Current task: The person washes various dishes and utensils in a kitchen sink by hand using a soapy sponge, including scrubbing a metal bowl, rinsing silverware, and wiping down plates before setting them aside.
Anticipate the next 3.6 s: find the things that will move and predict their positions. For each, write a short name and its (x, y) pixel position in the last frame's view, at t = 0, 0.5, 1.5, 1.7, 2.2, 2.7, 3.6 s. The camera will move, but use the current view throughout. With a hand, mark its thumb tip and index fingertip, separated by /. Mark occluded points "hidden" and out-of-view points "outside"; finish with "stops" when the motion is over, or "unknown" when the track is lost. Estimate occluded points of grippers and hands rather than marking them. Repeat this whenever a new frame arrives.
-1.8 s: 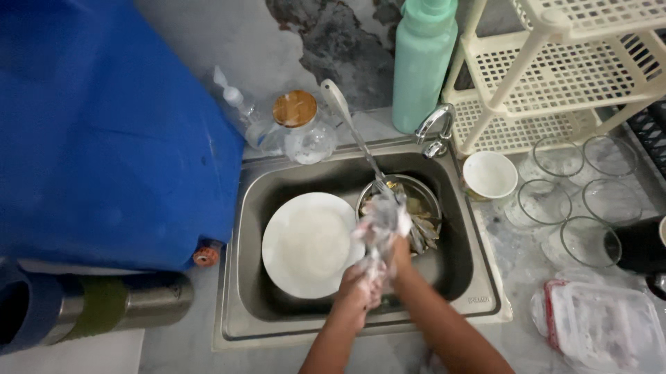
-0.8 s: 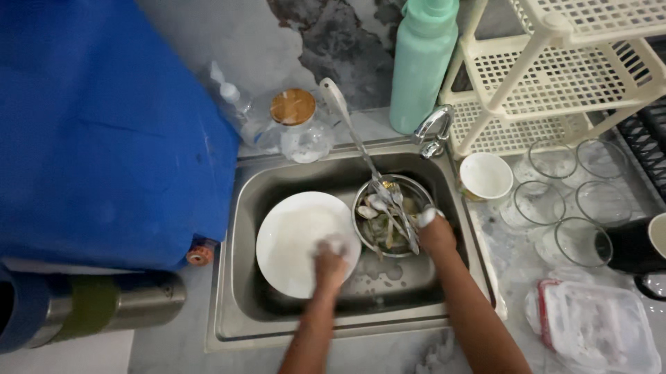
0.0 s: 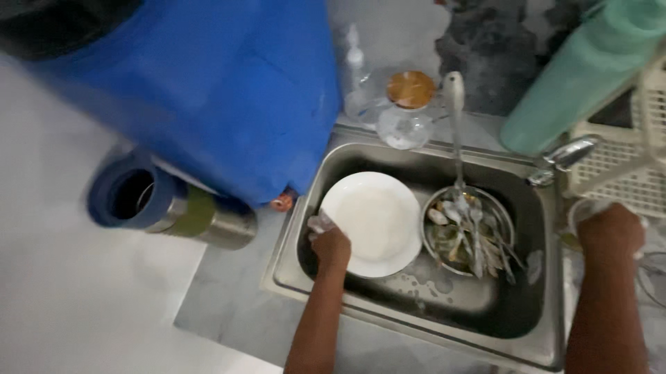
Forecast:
soapy yellow sponge: (597, 211) (461, 235) (369, 228) (432, 218) (434, 196) (396, 261) (411, 202)
wide white bowl with orange underside: (369, 224) (370, 227) (419, 220) (396, 204) (407, 223) (443, 190) (420, 234)
left hand: (346, 238)/(317, 214) (340, 232)/(338, 223) (353, 246)/(356, 243) (323, 228)/(330, 232) (327, 237)/(334, 249) (352, 253)/(351, 228) (362, 248)/(362, 249)
right hand: (586, 223)/(606, 225) (443, 252)/(447, 226) (363, 238)/(389, 211) (418, 229)/(426, 228) (410, 201)/(425, 180) (377, 283)/(399, 234) (396, 214)/(402, 179)

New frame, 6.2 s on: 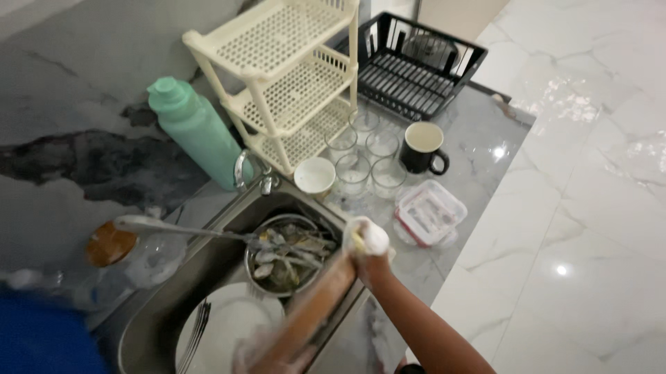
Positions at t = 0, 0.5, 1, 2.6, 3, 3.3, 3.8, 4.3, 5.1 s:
soapy yellow sponge: (365, 239) (460, 159) (463, 197) hidden hidden (425, 232) (428, 244) (350, 283) (350, 358)
wide white bowl with orange underside: (309, 314) (338, 299) (358, 289) (396, 254) stops
small white dish soap tub: (314, 177) (314, 177) (314, 177) (314, 177) (314, 177) (314, 177) (308, 189) (293, 369) outside
clear plastic container with red trim: (429, 214) (429, 214) (432, 212) (473, 194) (458, 203) stops
right hand: (349, 223)/(346, 233) (453, 156)/(458, 150) (451, 197)/(447, 200) (505, 185)/(490, 175) (464, 161)/(454, 191) (431, 240)/(421, 239) (420, 252)/(407, 230) (352, 300)/(333, 287) (372, 370)/outside

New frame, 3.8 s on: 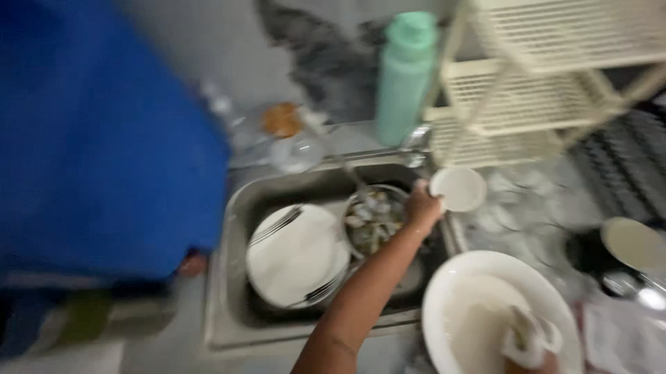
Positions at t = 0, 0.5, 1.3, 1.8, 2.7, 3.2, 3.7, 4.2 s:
soapy yellow sponge: (526, 338) (427, 304) (366, 345) (360, 342) (340, 160) (284, 232) (296, 247) (316, 221)
white plate with black stripes: (298, 255) (298, 255) (303, 249) (297, 240) (329, 225) (316, 208) (305, 214) (285, 204)
small white dish soap tub: (457, 190) (331, 319) (344, 351) stops
left hand: (448, 201)/(439, 191) (309, 326)/(321, 296) (274, 235)/(268, 216) (274, 229)/(271, 219) (273, 246)/(288, 247) (259, 250)/(275, 246) (246, 253)/(255, 254) (228, 257)/(240, 253)
right hand: (509, 335)/(515, 305) (416, 317)/(410, 293) (376, 372)/(363, 362) (368, 373)/(348, 349) (292, 222)/(299, 196) (278, 268)/(276, 224) (292, 269)/(275, 248) (318, 249)/(322, 242)

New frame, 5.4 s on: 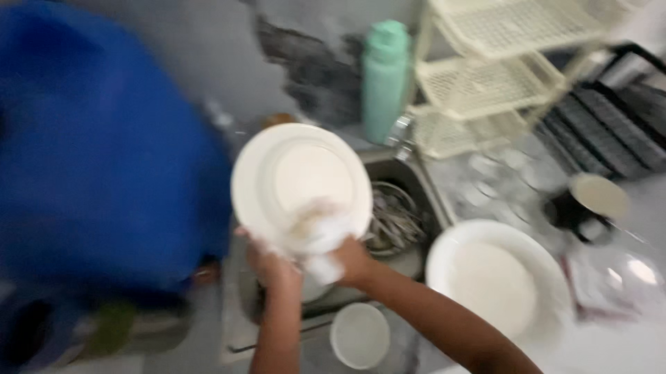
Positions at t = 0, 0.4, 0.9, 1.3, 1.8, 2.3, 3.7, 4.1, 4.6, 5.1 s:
soapy yellow sponge: (315, 229) (360, 167) (379, 137) (456, 174) (555, 238) (489, 216) (392, 281) (331, 194) (314, 182) (277, 227)
white plate with black stripes: (302, 190) (320, 202) (335, 212) (365, 215) (454, 281) (491, 290) (498, 293) stops
white plate with purple flowers: (313, 288) (313, 288) (313, 288) (313, 288) (313, 288) (313, 288) (302, 250) (307, 223) (317, 198) (310, 204)
left hand: (261, 232)/(251, 226) (266, 235)/(292, 243) (289, 255)/(282, 245) (272, 227)/(294, 211) (406, 237)/(406, 246) (449, 255)/(429, 254) (277, 224)/(270, 233) (261, 228)/(260, 223) (258, 219)/(265, 217) (249, 227)/(256, 230)
right hand: (297, 254)/(292, 230) (334, 178)/(325, 163) (358, 137)/(357, 141) (466, 155)/(449, 169) (531, 223)/(538, 234) (483, 217)/(468, 208) (415, 281)/(389, 261) (320, 215)/(323, 204) (309, 227)/(310, 207) (316, 240)/(318, 222)

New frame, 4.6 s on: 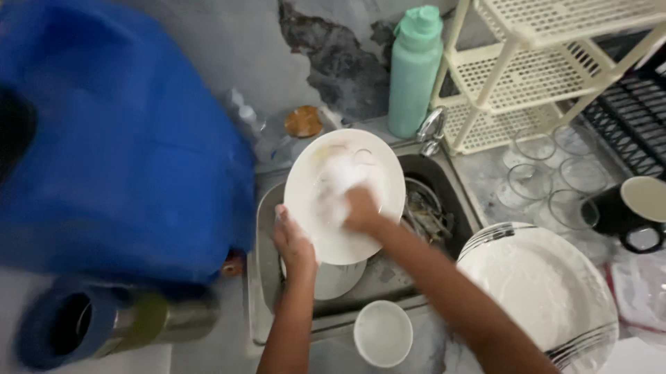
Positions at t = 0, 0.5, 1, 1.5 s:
soapy yellow sponge: (341, 179) (301, 222) (303, 234) (397, 201)
white plate with purple flowers: (344, 195) (338, 201) (338, 195) (317, 192)
left hand: (286, 215)/(291, 213) (277, 222)/(282, 224) (270, 226)/(276, 228) (274, 224)/(283, 214)
right hand: (336, 224)/(336, 203) (340, 236)/(342, 219) (329, 262)/(327, 231) (378, 193)/(383, 182)

